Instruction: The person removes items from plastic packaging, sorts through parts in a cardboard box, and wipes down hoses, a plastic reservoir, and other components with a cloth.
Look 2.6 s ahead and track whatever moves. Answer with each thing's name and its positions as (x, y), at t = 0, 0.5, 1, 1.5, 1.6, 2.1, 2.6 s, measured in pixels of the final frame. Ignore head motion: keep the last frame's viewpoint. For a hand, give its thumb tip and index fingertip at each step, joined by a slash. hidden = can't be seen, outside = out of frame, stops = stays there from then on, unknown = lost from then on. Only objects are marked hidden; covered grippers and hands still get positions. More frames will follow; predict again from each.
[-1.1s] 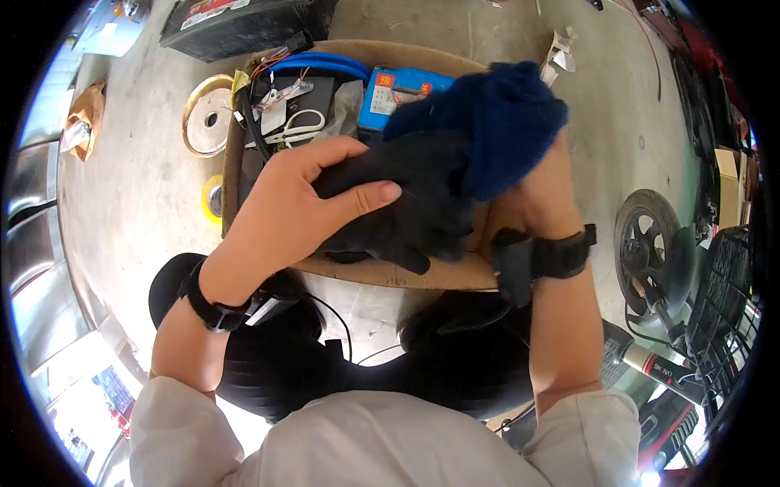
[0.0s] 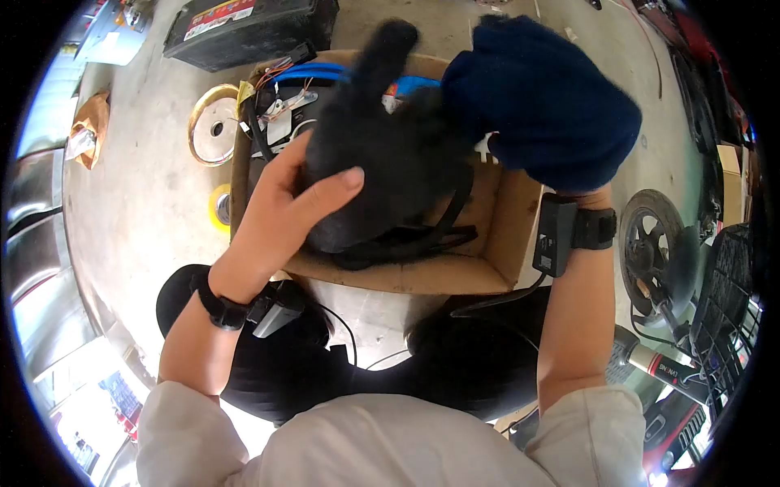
black work glove: (378, 152) (380, 192) (340, 123) (435, 226) (450, 213) (421, 217) (376, 228)
dark blue cloth: (542, 103) (433, 145) (560, 102) (595, 112) (593, 117) (588, 119) (625, 91)
left hand: (358, 169)/(357, 133) (381, 213)/(367, 152) (338, 134)/(324, 103) (419, 250)/(438, 239) (419, 246)/(439, 236) (367, 230)/(368, 220) (338, 203)/(347, 171)
right hand: (506, 115)/(497, 73) (402, 149)/(394, 125) (597, 100)/(592, 77) (630, 118)/(624, 84) (629, 119)/(625, 84) (636, 137)/(627, 86) (587, 139)/(618, 100)

